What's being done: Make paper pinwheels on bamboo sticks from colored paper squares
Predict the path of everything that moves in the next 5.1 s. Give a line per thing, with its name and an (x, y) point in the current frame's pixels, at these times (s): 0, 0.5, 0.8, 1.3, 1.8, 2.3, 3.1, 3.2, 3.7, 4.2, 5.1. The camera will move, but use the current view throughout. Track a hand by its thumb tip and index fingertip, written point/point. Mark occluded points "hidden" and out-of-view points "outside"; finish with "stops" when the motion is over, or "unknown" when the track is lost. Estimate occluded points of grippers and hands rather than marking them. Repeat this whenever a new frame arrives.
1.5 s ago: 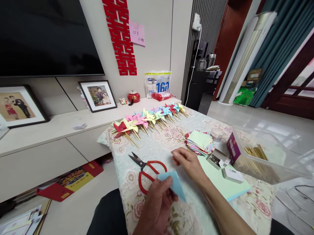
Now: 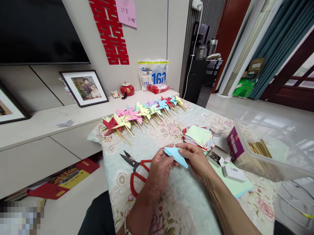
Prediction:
light blue pinwheel paper: (177, 155) (177, 158) (177, 158) (174, 157) (178, 154) (178, 151) (173, 152) (173, 153) (173, 152) (170, 154) (175, 159)
left hand: (176, 156)/(173, 146) (176, 159)/(173, 149) (176, 156)/(173, 151) (171, 152)/(170, 151) (175, 154)/(173, 155) (177, 156)/(177, 155) (176, 154)/(176, 150) (176, 155)/(175, 151) (178, 153)/(178, 152) (172, 157)/(168, 149) (172, 156)/(165, 147)
right hand: (177, 150)/(176, 147) (177, 148)/(174, 149) (177, 147)/(173, 150) (178, 155)/(175, 147) (178, 148)/(184, 154) (180, 145)/(185, 154) (178, 148)/(179, 149) (180, 147)/(182, 150) (179, 147)/(181, 152) (181, 144)/(177, 144) (180, 158)/(179, 139)

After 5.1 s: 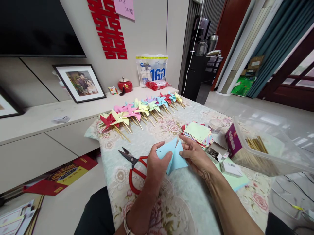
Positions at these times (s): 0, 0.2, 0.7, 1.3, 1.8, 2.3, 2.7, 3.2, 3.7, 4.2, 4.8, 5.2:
light blue pinwheel paper: (173, 155) (174, 155) (174, 153) (170, 151) (167, 147) (172, 148) (176, 146) (180, 145) (177, 148) (174, 151) stops
left hand: (171, 152)/(164, 143) (172, 151)/(165, 142) (174, 151)/(170, 148) (170, 150)/(166, 146) (166, 147)/(162, 145) (172, 149)/(169, 147) (168, 147)/(165, 148) (166, 147)/(163, 144) (157, 142)/(167, 145) (177, 154)/(171, 146) (173, 149)/(171, 143) (175, 151)/(173, 149)
right hand: (179, 154)/(178, 135) (179, 153)/(179, 135) (178, 154)/(177, 135) (180, 145)/(179, 134) (169, 161)/(175, 136) (172, 150)/(175, 138) (177, 147)/(178, 141) (181, 143)/(182, 138) unknown

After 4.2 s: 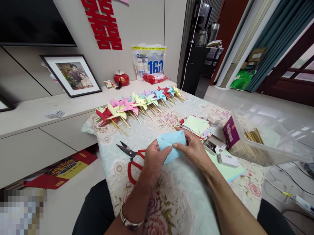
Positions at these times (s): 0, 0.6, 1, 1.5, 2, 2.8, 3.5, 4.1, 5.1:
light blue pinwheel paper: (172, 144) (170, 144) (171, 144) (163, 138) (161, 138) (160, 137) (163, 137) (165, 138) (170, 145)
left hand: (175, 146)/(170, 139) (171, 142)/(169, 136) (173, 143)/(171, 142) (166, 140)/(165, 139) (165, 140)/(162, 139) (163, 140)/(161, 140) (166, 141)/(165, 142) (167, 143)/(166, 145) (172, 147)/(170, 150)
right hand: (173, 144)/(174, 128) (175, 144)/(174, 130) (176, 144)/(173, 129) (172, 143)/(169, 138) (167, 149)/(163, 147) (166, 152)/(159, 153) (168, 147)/(169, 152) (169, 147)/(172, 151) (177, 142)/(176, 130)

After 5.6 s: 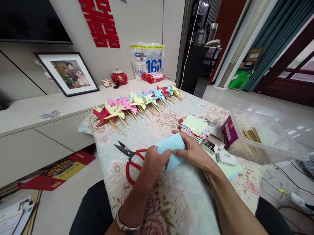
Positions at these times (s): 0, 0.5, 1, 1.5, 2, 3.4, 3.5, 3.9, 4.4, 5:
light blue pinwheel paper: (172, 148) (172, 148) (170, 142) (169, 143) (161, 142) (164, 143) (164, 143) (164, 142) (165, 142) (167, 144)
left hand: (171, 151)/(167, 158) (172, 148)/(170, 153) (174, 147)/(172, 142) (172, 146)/(170, 142) (163, 142)/(162, 137) (167, 147)/(165, 146) (167, 147)/(165, 147) (168, 147)/(165, 148) (168, 147)/(165, 148) (168, 149)/(165, 151)
right hand: (175, 152)/(171, 131) (176, 151)/(172, 131) (172, 146)/(173, 128) (170, 147)/(171, 130) (174, 142)/(173, 129) (172, 149)/(172, 154) (173, 149)/(173, 153) (173, 149)/(174, 153) (172, 149)/(173, 153) (178, 138)/(177, 133)

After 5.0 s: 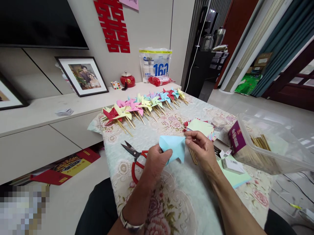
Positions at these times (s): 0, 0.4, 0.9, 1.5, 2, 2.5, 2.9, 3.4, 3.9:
light blue pinwheel paper: (173, 147) (177, 151) (179, 150) (183, 148) (183, 144) (180, 145) (179, 147) (172, 145) (170, 145)
left hand: (174, 151)/(171, 154) (175, 156)/(174, 156) (175, 156)/(174, 156) (182, 144)/(180, 144) (188, 146)/(183, 141) (183, 146)/(183, 142) (181, 147)/(181, 144) (172, 145)/(170, 144) (172, 146)/(170, 147)
right hand: (184, 141)/(183, 136) (181, 151)/(177, 132) (181, 155)/(175, 134) (186, 150)/(181, 132) (186, 145)/(184, 130) (182, 148)/(181, 137) (185, 141)/(184, 131) (184, 143)/(180, 141) (179, 151)/(177, 152)

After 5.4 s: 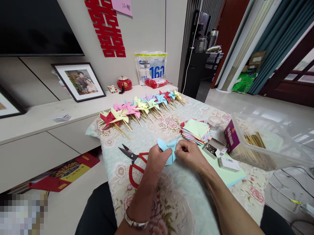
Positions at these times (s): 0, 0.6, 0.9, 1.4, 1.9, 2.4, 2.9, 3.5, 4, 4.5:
light blue pinwheel paper: (170, 148) (170, 148) (171, 149) (172, 157) (174, 156) (177, 153) (179, 143) (173, 145) (169, 147) (165, 146)
left hand: (172, 150)/(169, 152) (171, 151)/(169, 154) (171, 151)/(168, 153) (171, 159)/(168, 159) (174, 160)/(171, 159) (177, 152)/(175, 150) (184, 145)/(180, 142) (174, 146)/(173, 146) (171, 148)/(170, 147) (167, 146)/(166, 145)
right hand: (178, 153)/(179, 155) (177, 153)/(179, 155) (179, 144)/(180, 145) (176, 155)/(173, 131) (177, 159)/(170, 136) (179, 155)/(174, 133) (182, 145)/(182, 127) (177, 148)/(176, 135) (176, 147)/(177, 134) (175, 152)/(172, 152)

